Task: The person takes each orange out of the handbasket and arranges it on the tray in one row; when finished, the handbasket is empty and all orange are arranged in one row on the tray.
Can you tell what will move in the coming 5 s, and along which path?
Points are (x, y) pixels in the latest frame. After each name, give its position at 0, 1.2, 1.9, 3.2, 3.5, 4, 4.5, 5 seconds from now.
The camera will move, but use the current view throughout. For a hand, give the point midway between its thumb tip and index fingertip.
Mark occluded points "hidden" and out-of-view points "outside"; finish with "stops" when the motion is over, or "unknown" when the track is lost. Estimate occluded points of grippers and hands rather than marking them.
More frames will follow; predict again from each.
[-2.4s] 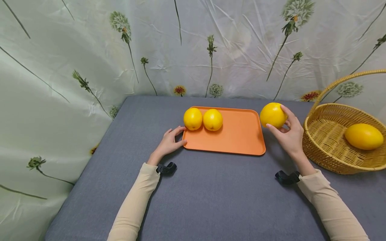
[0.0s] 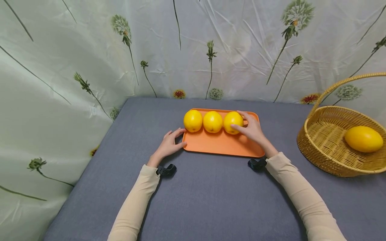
right hand: (233, 118) (235, 118) (246, 120) (278, 122) (288, 123) (306, 123) (328, 125) (349, 128)

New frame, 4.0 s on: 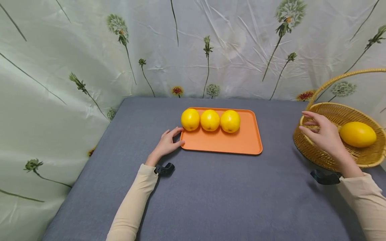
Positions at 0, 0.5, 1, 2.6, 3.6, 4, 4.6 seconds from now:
yellow orange: (358, 135) (358, 135) (358, 135) (352, 133) (349, 130) (343, 127) (340, 124)
right hand: (302, 120) (324, 122) (344, 125) (355, 130) (353, 122) (348, 121) (344, 119)

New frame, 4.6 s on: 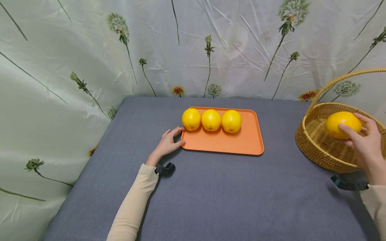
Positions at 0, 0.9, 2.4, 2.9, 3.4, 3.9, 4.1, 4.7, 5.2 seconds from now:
yellow orange: (344, 125) (334, 123) (293, 118) (280, 120) (269, 121) (262, 122) (259, 122) (253, 123) (253, 122)
right hand: (348, 120) (339, 121) (295, 118) (280, 120) (269, 120) (262, 120) (259, 120) (252, 120) (252, 120)

